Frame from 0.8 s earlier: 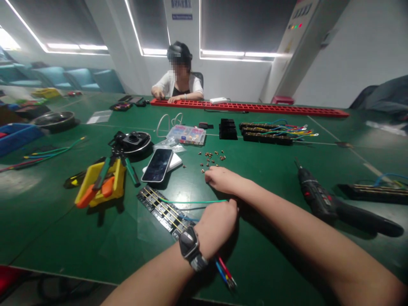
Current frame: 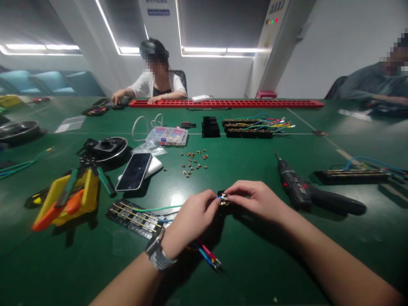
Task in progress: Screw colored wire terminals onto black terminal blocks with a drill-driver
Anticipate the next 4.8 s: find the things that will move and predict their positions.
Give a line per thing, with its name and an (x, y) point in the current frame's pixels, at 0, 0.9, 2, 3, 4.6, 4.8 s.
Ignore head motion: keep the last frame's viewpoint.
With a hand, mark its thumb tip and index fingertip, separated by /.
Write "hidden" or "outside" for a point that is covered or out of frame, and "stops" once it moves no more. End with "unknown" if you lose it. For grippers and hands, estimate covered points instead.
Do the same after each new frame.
black and red cordless drill-driver: (307, 192) (307, 192) (307, 192) (307, 192) (333, 222) (313, 231)
black busbar strip with colored wires: (142, 223) (140, 222) (140, 223) (140, 224) (132, 225) (132, 225)
left hand: (220, 199)/(219, 206) (218, 201)/(214, 211) (216, 204)/(213, 213) (215, 205)/(214, 213) (221, 216)/(216, 193) (220, 214)/(217, 195)
right hand: (228, 199)/(224, 197) (223, 206)/(215, 195) (224, 210)/(220, 208) (222, 208)/(220, 207) (316, 223)/(332, 238) (301, 241)/(324, 253)

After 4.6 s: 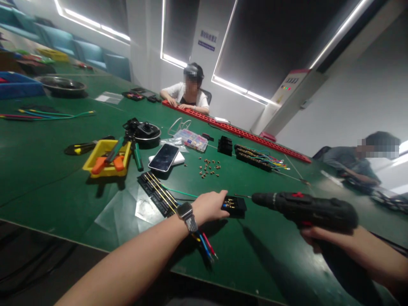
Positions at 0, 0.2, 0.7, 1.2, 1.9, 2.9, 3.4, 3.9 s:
black and red cordless drill-driver: (316, 219) (306, 221) (302, 217) (302, 215) (297, 213) (288, 185) stops
right hand: (304, 224)/(310, 239) (294, 232)/(305, 245) (293, 227)/(304, 241) (292, 226)/(302, 239) (287, 224)/(301, 241) (275, 201)/(278, 197) (274, 204)/(277, 200) (274, 205)/(277, 201)

